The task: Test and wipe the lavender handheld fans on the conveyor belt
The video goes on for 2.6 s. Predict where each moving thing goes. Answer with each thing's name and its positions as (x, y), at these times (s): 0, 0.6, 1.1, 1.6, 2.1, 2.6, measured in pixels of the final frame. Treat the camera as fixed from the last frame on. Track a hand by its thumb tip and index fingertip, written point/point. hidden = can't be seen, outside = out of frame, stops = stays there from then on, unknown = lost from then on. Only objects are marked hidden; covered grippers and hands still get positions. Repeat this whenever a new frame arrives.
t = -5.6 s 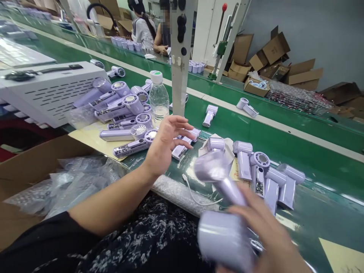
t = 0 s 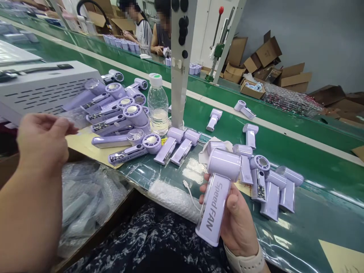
lavender handheld fan: (217, 193) (206, 193) (197, 198) (156, 147) (135, 157) (148, 158)
left hand: (76, 118)/(66, 121) (194, 180)/(189, 184) (194, 169)/(199, 169) (155, 156)/(156, 131) (135, 162)/(137, 145) (158, 155)/(159, 138)
right hand: (232, 194)/(214, 175) (207, 207)/(226, 168) (200, 213)/(216, 168) (180, 237)/(174, 207) (179, 240)/(172, 213) (265, 208)/(256, 188)

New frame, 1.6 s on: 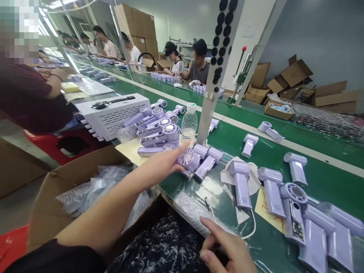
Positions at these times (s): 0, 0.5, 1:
lavender handheld fan: (185, 160) (167, 166) (178, 169)
left hand: (185, 168)/(186, 146) (167, 171)/(169, 156) (187, 167)/(188, 152)
right hand: (203, 255)/(198, 221) (204, 256)/(197, 226) (305, 247)/(291, 219)

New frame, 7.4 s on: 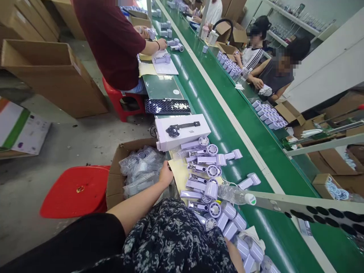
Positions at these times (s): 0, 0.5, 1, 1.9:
yellow paper sheet: (178, 173) (175, 166) (162, 170) (154, 181)
left hand: (176, 164)/(174, 163) (174, 163)/(172, 163) (153, 168)/(151, 169) (143, 182)/(139, 180)

